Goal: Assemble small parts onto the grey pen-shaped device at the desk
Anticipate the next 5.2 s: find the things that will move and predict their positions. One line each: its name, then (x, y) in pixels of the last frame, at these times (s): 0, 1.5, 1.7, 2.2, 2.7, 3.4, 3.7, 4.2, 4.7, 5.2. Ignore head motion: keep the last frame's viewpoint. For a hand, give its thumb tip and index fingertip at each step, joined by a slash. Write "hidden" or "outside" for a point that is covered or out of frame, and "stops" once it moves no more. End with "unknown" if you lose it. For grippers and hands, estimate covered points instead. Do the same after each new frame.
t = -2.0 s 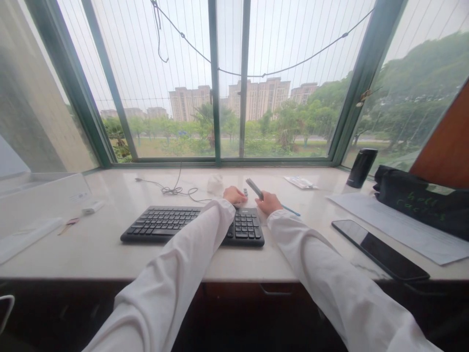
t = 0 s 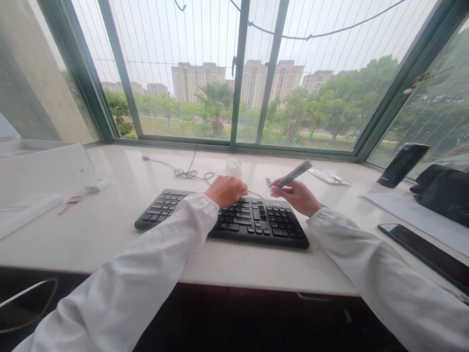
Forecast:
grey pen-shaped keycap puller: (292, 175) (274, 187) (276, 188) (275, 182) (274, 184) (285, 171) (286, 169) (289, 170) (298, 171) (313, 184)
left hand: (246, 192)/(242, 195) (248, 196)/(246, 199) (248, 196)/(247, 199) (248, 196)/(246, 199) (248, 196)/(246, 199) (252, 190)/(251, 192) (264, 189)/(257, 184) (262, 188)/(258, 183) (267, 192)/(261, 187) (272, 193)/(264, 192)
right hand: (271, 188)/(271, 187) (259, 201)/(257, 199) (260, 201)/(258, 199) (260, 202)/(260, 199) (258, 203)/(259, 199) (270, 182)/(262, 188) (277, 168)/(261, 179) (280, 168)/(260, 178) (290, 173)/(280, 182) (314, 182)/(294, 193)

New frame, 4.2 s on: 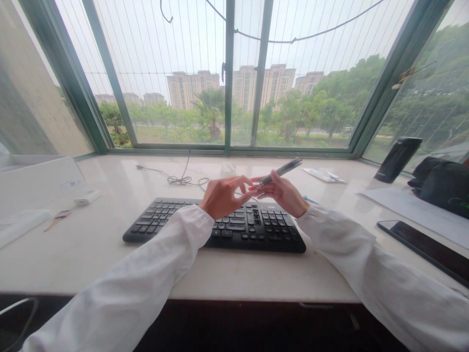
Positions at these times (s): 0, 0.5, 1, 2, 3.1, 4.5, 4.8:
grey pen-shaped keycap puller: (281, 171) (289, 173) (303, 185) (299, 181) (315, 192) stops
left hand: (255, 192)/(250, 187) (259, 196)/(253, 190) (262, 197)/(254, 196) (260, 199)/(259, 192) (256, 204)/(256, 195) (259, 207)/(257, 201) (255, 204)/(251, 204)
right hand: (272, 170)/(253, 181) (280, 174)/(272, 184) (303, 183)/(285, 195) (285, 185)/(278, 184) (279, 209)/(279, 190) (282, 207)/(279, 188) (286, 208)/(281, 189)

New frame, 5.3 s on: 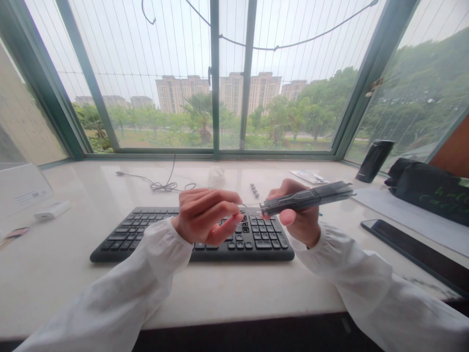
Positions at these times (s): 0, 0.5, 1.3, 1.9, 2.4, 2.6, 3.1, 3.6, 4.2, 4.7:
grey pen-shaped keycap puller: (307, 198) (310, 199) (310, 200) (306, 197) (272, 183) (267, 191) (261, 188) (263, 195) (263, 198) (257, 202)
left hand: (239, 213)/(234, 216) (238, 211)/(234, 213) (237, 212)/(234, 215) (235, 212)/(232, 215) (240, 208)/(237, 206) (238, 212)/(238, 208) (236, 211)/(235, 211) (235, 214)/(234, 205) (234, 216)/(232, 211) (234, 216)/(233, 213)
right hand: (285, 223)/(282, 208) (285, 224)/(282, 209) (284, 225)/(280, 210) (277, 216)/(269, 198) (250, 191)/(246, 184) (245, 200)/(245, 192) (241, 207)/(241, 201) (244, 211)/(244, 205) (244, 213)/(244, 207) (242, 214)/(240, 211)

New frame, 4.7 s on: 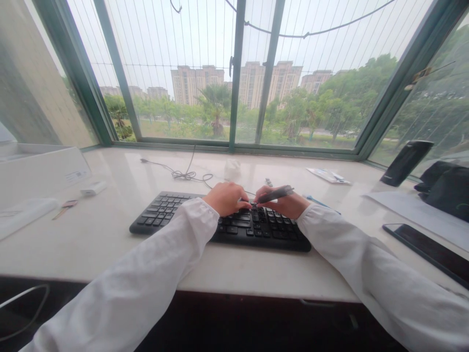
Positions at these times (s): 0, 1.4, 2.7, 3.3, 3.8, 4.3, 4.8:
grey pen-shaped keycap puller: (275, 195) (272, 169) (285, 184) (280, 187) (276, 192) (275, 189) (273, 186)
left hand: (251, 206)/(249, 204) (261, 206)/(255, 199) (250, 200)/(249, 200) stops
right hand: (259, 204)/(257, 202) (259, 192)/(257, 188) (264, 195)/(260, 191) (262, 203)/(260, 198) (260, 206)/(258, 202) (258, 204)/(256, 200) (258, 201)/(256, 198)

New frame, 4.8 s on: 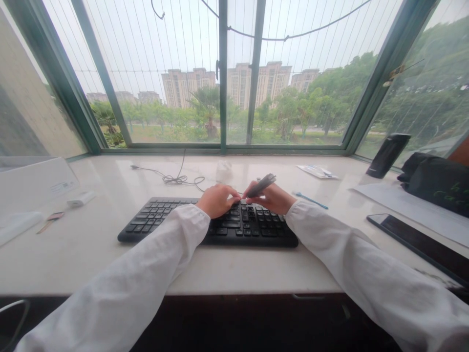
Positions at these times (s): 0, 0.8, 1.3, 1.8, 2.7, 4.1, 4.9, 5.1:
grey pen-shaped keycap puller: (260, 186) (265, 196) (271, 194) (270, 190) (263, 187) (257, 190) (256, 182) (256, 181)

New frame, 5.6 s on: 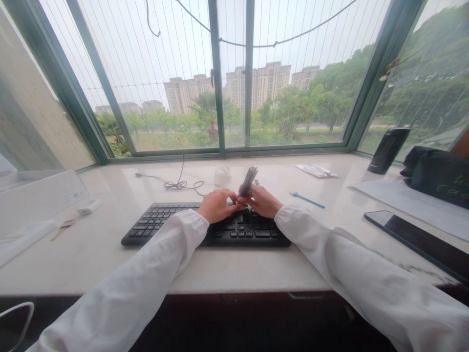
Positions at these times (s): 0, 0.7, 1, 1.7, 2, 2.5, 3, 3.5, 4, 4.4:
grey pen-shaped keycap puller: (248, 182) (247, 182) (247, 182) (248, 182) (247, 180) (246, 180) (255, 170) (254, 177) (253, 186) (259, 189)
left hand: (245, 207)/(238, 204) (246, 204)/(241, 202) (245, 204)/(241, 202) (245, 205)/(240, 203) (244, 204)/(240, 203) (243, 205)/(238, 204) (243, 204)/(239, 203) (239, 205)/(239, 204) stops
right hand: (240, 199)/(240, 196) (241, 198)/(241, 196) (242, 197)/(242, 195) (242, 197)/(241, 194) (243, 196)/(241, 194) (242, 196)/(242, 193) (246, 185)/(249, 183) (244, 197)/(246, 191) (242, 203)/(243, 200) (245, 206)/(246, 200)

